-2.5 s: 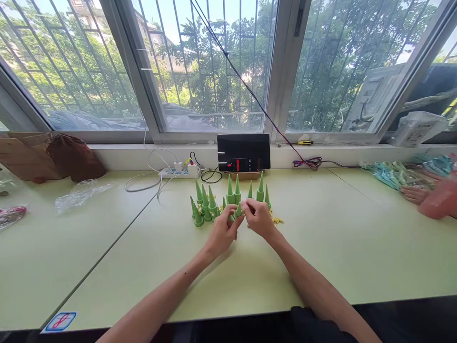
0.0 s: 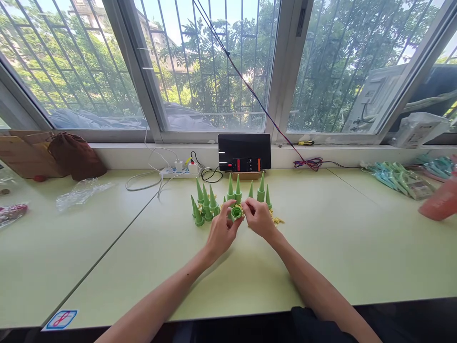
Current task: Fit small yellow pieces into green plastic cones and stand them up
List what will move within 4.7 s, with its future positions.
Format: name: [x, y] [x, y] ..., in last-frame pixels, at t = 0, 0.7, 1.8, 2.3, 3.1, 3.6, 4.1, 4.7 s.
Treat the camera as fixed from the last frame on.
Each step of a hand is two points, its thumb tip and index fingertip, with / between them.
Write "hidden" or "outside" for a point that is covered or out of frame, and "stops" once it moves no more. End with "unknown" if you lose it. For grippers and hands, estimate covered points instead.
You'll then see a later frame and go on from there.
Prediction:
left hand: [242, 218]/[237, 204] [236, 207]/[243, 226] [243, 219]/[239, 223] [240, 213]/[238, 211] [242, 212]/[242, 223] [245, 218]/[239, 219] [244, 219]/[237, 219] [242, 214]/[239, 214]

